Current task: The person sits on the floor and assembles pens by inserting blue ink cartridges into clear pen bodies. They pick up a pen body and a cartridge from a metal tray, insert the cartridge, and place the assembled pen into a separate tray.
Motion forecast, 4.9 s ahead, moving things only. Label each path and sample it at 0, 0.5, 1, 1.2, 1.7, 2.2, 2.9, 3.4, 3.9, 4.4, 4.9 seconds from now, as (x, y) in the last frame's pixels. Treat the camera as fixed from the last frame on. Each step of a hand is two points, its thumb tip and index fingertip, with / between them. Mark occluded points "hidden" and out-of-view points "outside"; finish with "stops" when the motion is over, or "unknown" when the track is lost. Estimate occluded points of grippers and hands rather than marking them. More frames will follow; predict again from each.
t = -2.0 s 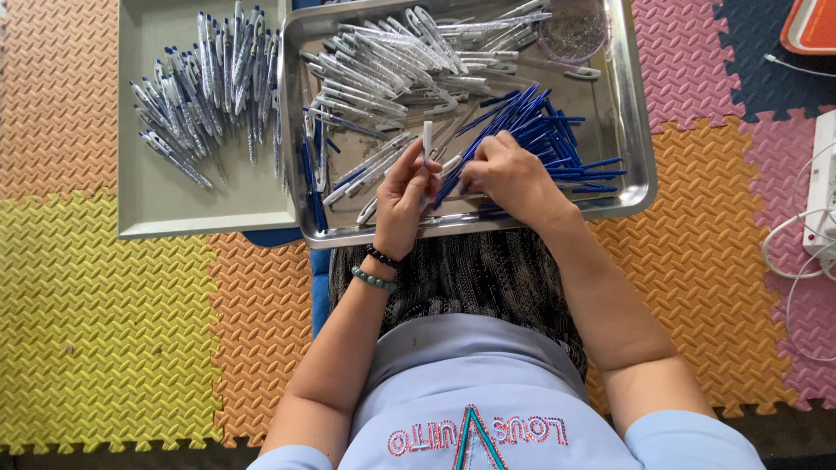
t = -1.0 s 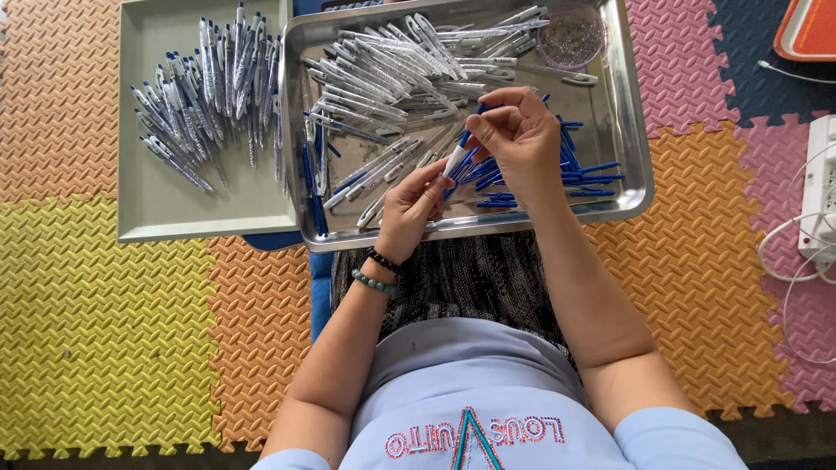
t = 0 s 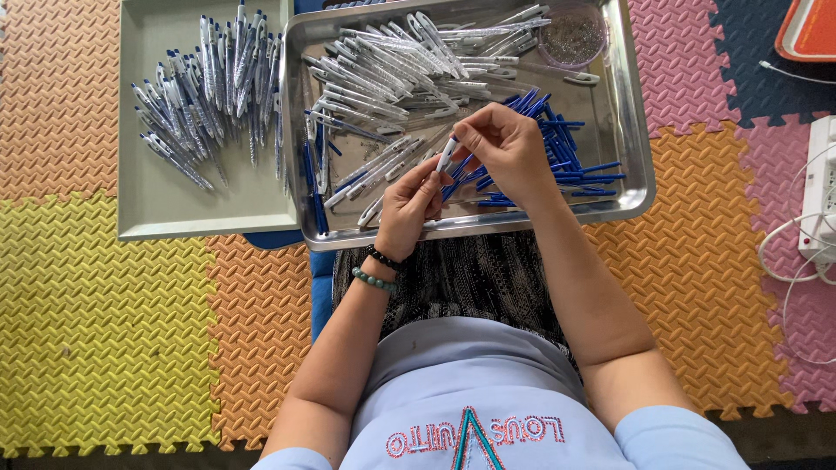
clear pen body with white clip: (440, 167) (440, 168) (430, 161) (356, 140) (269, 138) stops
left hand: (434, 175)/(443, 156) (432, 172)/(441, 153) (425, 168)/(435, 150) (360, 152)/(357, 126) (280, 152)/(274, 134) (344, 159)/(342, 151) (402, 138)/(400, 119) (425, 136)/(424, 125) (433, 137)/(431, 116) (394, 139)/(389, 123) (434, 156)/(432, 145)
right hand: (455, 127)/(455, 131) (450, 128)/(453, 131) (460, 121)/(457, 114) (477, 120)/(473, 116) (513, 117)/(510, 116) (511, 126)/(510, 123) (454, 148)/(454, 135) (431, 127)/(433, 133) (433, 120)/(431, 119) (454, 120)/(460, 129) (496, 98)/(501, 115)

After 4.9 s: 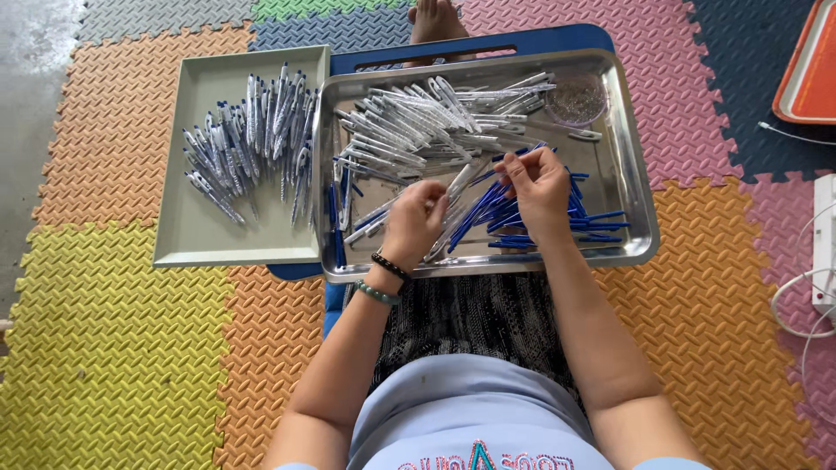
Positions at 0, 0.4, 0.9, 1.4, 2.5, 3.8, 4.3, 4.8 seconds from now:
clear pen body with white clip: (452, 191) (458, 198) (459, 200) (436, 186) (439, 192) (458, 198) stops
thin blue ink refill: hidden hidden hidden (493, 189) (502, 176) (485, 162) (451, 195) (452, 195)
left hand: (449, 200)/(447, 190) (460, 204)/(464, 193) (460, 203)/(463, 193) (434, 187)/(440, 177) (463, 203)/(456, 189) (454, 198)/(465, 192) stops
right hand: (506, 151)/(511, 166) (488, 142)/(493, 151) (472, 163)/(473, 166) (492, 193)/(491, 187) (501, 177)/(501, 177) (490, 144)/(505, 125) (510, 219)/(511, 217) (491, 218)/(491, 210)

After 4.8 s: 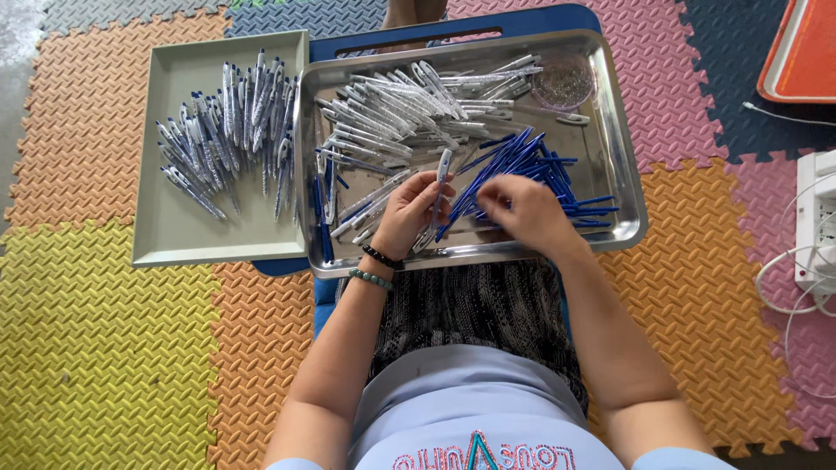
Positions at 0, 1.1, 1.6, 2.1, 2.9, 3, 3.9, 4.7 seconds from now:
clear pen body with white clip: (439, 184) (441, 187) (443, 185) (443, 185) (440, 181) (440, 182) (433, 182) (267, 171)
blue ink cartridge: (486, 209) (469, 146) (467, 143) (460, 149) (451, 157) (451, 159) (436, 149) hidden
left hand: (438, 184)/(449, 176) (439, 187)/(453, 182) (440, 186)/(451, 177) (440, 186)/(450, 178) (436, 182)/(448, 176) (435, 183)/(447, 177) (432, 181)/(438, 167) (329, 177)/(327, 171)
right hand: (480, 206)/(479, 198) (469, 135)/(482, 121) (465, 137)/(471, 124) (455, 149)/(459, 135) (455, 147)/(453, 154) (454, 149)/(450, 153) (471, 165)/(467, 159) (474, 175)/(469, 170)

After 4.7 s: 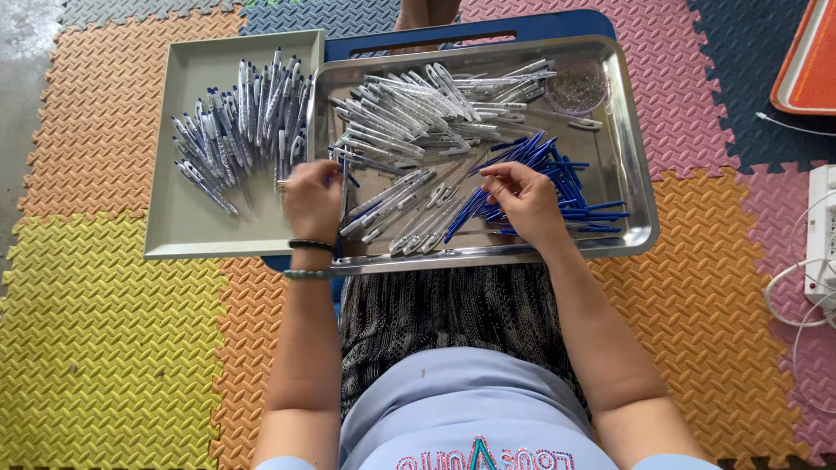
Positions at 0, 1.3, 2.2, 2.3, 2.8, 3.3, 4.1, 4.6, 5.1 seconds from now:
clear pen body with white clip: (389, 198) (393, 184) (439, 175) (438, 175) (443, 179) (472, 186) (436, 174) (454, 182) (459, 187)
thin blue ink refill: hidden hidden hidden hidden hidden hidden (489, 201) (538, 110) (502, 129)
left hand: (340, 176)/(339, 170) (408, 214)/(404, 207) (421, 175)/(401, 153) (418, 177)/(399, 157) (425, 181)/(410, 166) (462, 203)/(463, 181) (441, 197)/(438, 160) (449, 203)/(458, 178) (450, 205)/(459, 179)
right hand: (486, 178)/(482, 173) (452, 175)/(457, 171) (486, 183)/(495, 177) (493, 179)/(500, 172) (492, 177)/(497, 169) (501, 160)/(502, 151) (491, 207)/(503, 154) (511, 133)/(580, 74) (492, 150)/(531, 91)

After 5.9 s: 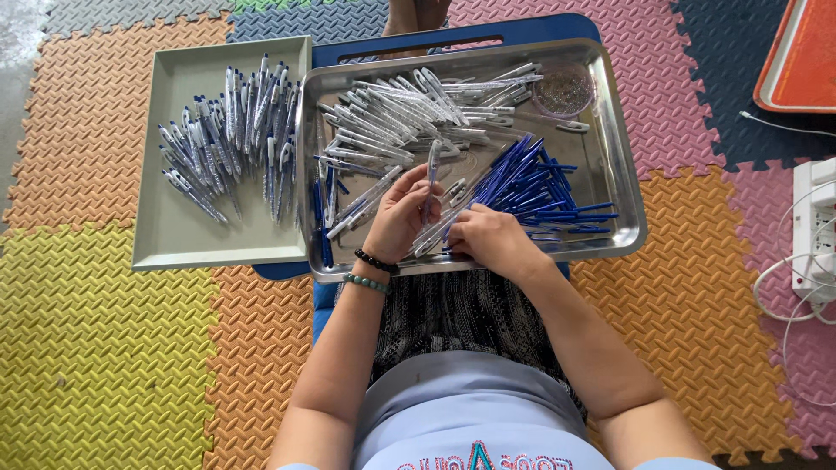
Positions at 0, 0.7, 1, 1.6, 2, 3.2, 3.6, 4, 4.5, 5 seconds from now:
clear pen body with white clip: (431, 176) (435, 183) (442, 192) (447, 195) (448, 196) (450, 192) (450, 193) (439, 181) (259, 158) (255, 197)
blue ink cartridge: (447, 244) (457, 195) (477, 165) (479, 159) (474, 156) (464, 174) (465, 176) (451, 155) hidden hidden
left hand: (426, 191)/(432, 165) (444, 199)/(440, 179) (436, 193)/(448, 186) (441, 195)/(452, 188) (441, 195)/(454, 190) (444, 201)/(452, 187) (445, 203)/(451, 187) (436, 197)/(437, 175) (267, 184)/(257, 154) (364, 198)/(352, 166)
right hand: (450, 250)/(457, 244) (452, 199)/(458, 190) (488, 153)/(486, 147) (487, 145)/(486, 135) (480, 150)/(477, 135) (469, 163)/(467, 168) (469, 162)/(469, 171) (481, 156)/(475, 149) (504, 172)/(499, 166) (502, 177)/(495, 169)

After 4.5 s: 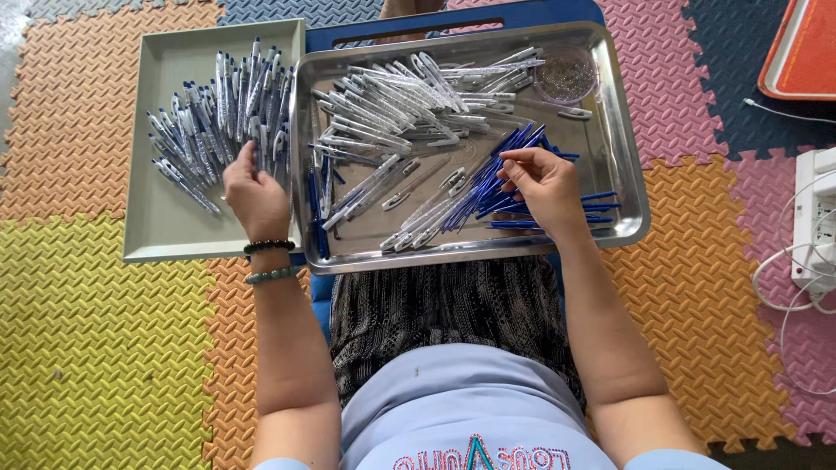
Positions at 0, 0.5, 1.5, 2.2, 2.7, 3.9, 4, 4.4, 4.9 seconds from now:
clear pen body with white clip: (253, 146) (250, 187) stops
clear pen body with white clip: hidden hidden (327, 152) (327, 152) (327, 152) (327, 152) (327, 153) (390, 174) (432, 193)
left hand: (263, 173)/(251, 142) (363, 188)/(349, 155) (365, 155)/(364, 152) (449, 181)/(447, 176) (450, 183)/(449, 178) (399, 178)/(367, 168) (382, 185)/(359, 166) (399, 193)/(395, 168) (431, 211)/(431, 187)
right hand: (507, 162)/(502, 156) (505, 167)/(497, 159) (480, 178)/(477, 167) (456, 174)/(455, 176) (457, 179)/(459, 176) (480, 169)/(482, 161) (479, 170)/(481, 162) (484, 159)/(492, 148) (449, 166)/(457, 152)

